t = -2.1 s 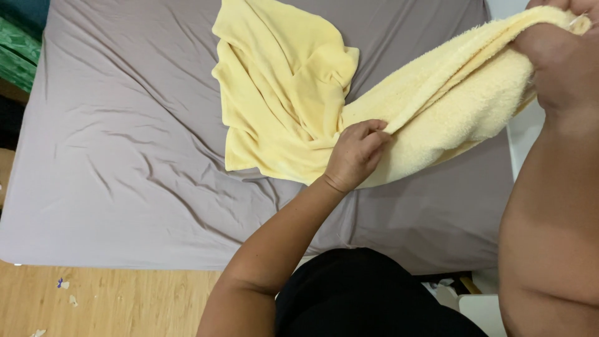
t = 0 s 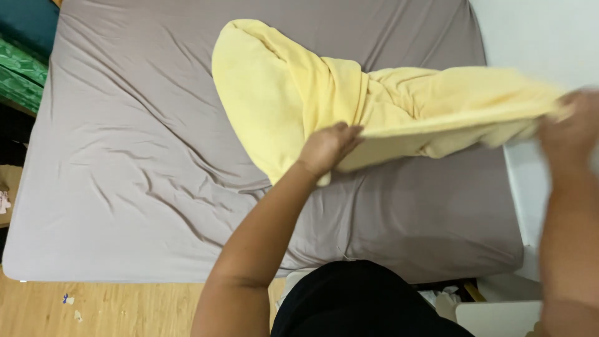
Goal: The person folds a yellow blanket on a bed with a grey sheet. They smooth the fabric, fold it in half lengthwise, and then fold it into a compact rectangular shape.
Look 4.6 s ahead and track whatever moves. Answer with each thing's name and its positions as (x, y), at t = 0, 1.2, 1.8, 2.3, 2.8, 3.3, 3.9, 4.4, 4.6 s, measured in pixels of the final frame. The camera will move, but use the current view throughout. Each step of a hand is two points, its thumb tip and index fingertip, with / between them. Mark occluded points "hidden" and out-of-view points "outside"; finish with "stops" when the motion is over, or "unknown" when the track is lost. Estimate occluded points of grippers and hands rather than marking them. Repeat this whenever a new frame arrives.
yellow fleece blanket: (360, 103) (354, 107) (355, 102) (357, 110) (363, 107) (369, 105) (361, 98) (385, 127) (380, 131)
left hand: (360, 140)/(360, 128) (345, 151)/(337, 146) (345, 137)/(352, 128) (373, 160)/(363, 138) (334, 127)/(343, 119) (356, 118)/(360, 106) (387, 140)/(384, 122) (372, 152)/(375, 141) (333, 87)/(328, 74)
right hand: (530, 129)/(548, 120) (430, 138)/(433, 133) (434, 134)/(436, 132) (450, 118)/(452, 119) (478, 111)/(481, 109) (489, 107)/(500, 104) (395, 145)/(392, 141) (470, 145)/(463, 133) (468, 131)/(467, 121)

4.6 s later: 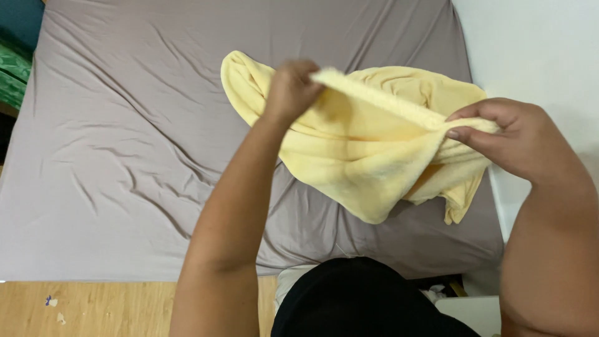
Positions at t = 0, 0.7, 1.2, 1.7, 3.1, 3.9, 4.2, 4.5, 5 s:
yellow fleece blanket: (370, 131) (372, 119) (371, 124) (362, 120) (362, 119) (369, 118) (366, 126) (365, 117) (364, 127)
left hand: (323, 87)/(319, 73) (378, 145)/(356, 131) (362, 120)/(357, 106) (345, 141)/(340, 129) (358, 139)/(352, 124) (311, 127)/(315, 116) (338, 144)/(345, 135) (358, 161)/(367, 151) (335, 158)/(341, 150)
right hand: (454, 132)/(454, 122) (402, 92)/(406, 88) (401, 98)/(406, 90) (428, 90)/(434, 87) (404, 91)/(411, 85) (481, 79)/(488, 74) (440, 122)/(450, 107) (362, 165)/(358, 137) (403, 130)/(401, 123)

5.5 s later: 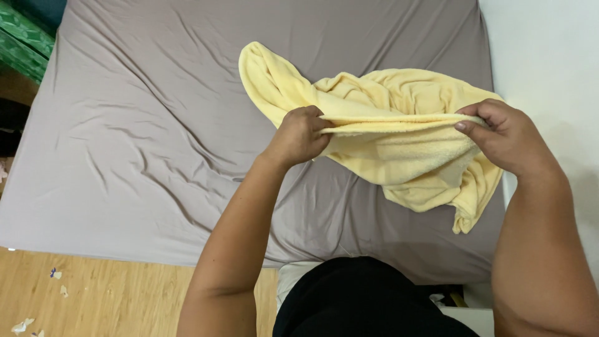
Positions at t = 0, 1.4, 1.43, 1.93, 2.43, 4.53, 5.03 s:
yellow fleece blanket: (384, 129) (384, 110) (384, 110) (383, 111) (400, 109) (432, 150) (433, 151)
left hand: (326, 139)/(334, 126) (382, 143)/(379, 135) (383, 142)/(379, 134) (389, 156)/(388, 139) (398, 141)/(400, 128) (396, 136)/(394, 124) (378, 148)/(390, 131)
right hand: (458, 125)/(458, 121) (396, 142)/(396, 128) (397, 141)/(397, 125) (399, 142)/(398, 135) (419, 138)/(424, 133) unknown

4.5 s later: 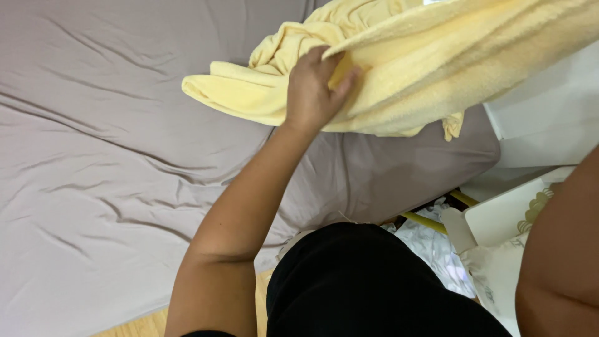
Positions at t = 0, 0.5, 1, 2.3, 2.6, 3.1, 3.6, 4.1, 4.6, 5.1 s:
yellow fleece blanket: (393, 70) (394, 70) (384, 75) (380, 69) (378, 71) (396, 74) (399, 73) (398, 73) (397, 75) (377, 64)
left hand: (351, 70)/(344, 57) (336, 91)/(342, 67) (347, 92)/(346, 83) (376, 109)/(373, 91) (379, 107)/(369, 87) (347, 120)/(346, 108) (356, 105)/(361, 103) (384, 125)/(364, 93) (327, 85)/(331, 78) (374, 106)/(376, 97)

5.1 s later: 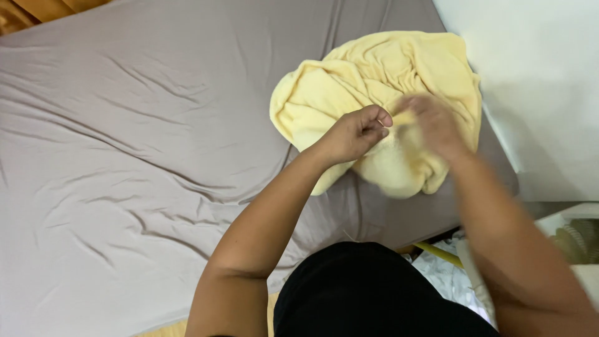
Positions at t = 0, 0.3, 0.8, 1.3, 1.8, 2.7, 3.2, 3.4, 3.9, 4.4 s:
yellow fleece blanket: (388, 98) (392, 110) (386, 107) (387, 112) (387, 114) (400, 105) (391, 120) stops
left hand: (384, 135)/(386, 128) (374, 139)/(373, 131) (379, 147)/(366, 135) (358, 162)/(357, 155) (377, 152)/(368, 139) (382, 137)/(382, 128) (335, 137)/(344, 126) (323, 129)/(328, 122) (286, 93)/(286, 87) (292, 82)/(296, 71)
right hand: (413, 103)/(403, 107) (370, 145)/(376, 142) (391, 112)/(403, 112) (423, 77)/(429, 87) (425, 72)/(433, 86) (379, 145)/(378, 134) (425, 95)/(425, 88) (442, 86)/(444, 81) (417, 119)/(419, 112) (408, 113)/(414, 108)

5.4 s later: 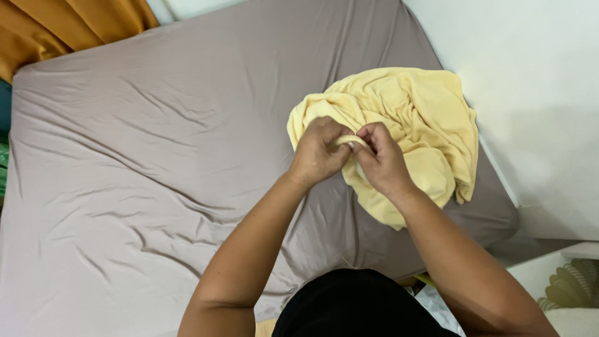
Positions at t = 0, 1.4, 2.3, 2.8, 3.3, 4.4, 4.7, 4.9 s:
yellow fleece blanket: (402, 136) (374, 146) (378, 142) (376, 133) (364, 140) (371, 138) (377, 137) (380, 136)
left hand: (347, 146)/(347, 135) (274, 132)/(236, 117) (298, 148)/(326, 126) (321, 149)/(338, 141) (301, 145)/(298, 131) (298, 125)/(305, 112) (325, 119)/(319, 105) (346, 128)/(340, 112)
right hand: (353, 144)/(359, 137) (320, 196)/(326, 179) (335, 184)/(328, 176) (358, 161)/(346, 152) (355, 126)/(351, 117) (399, 100)/(386, 103) (356, 172)/(354, 171) (345, 167)/(352, 147)

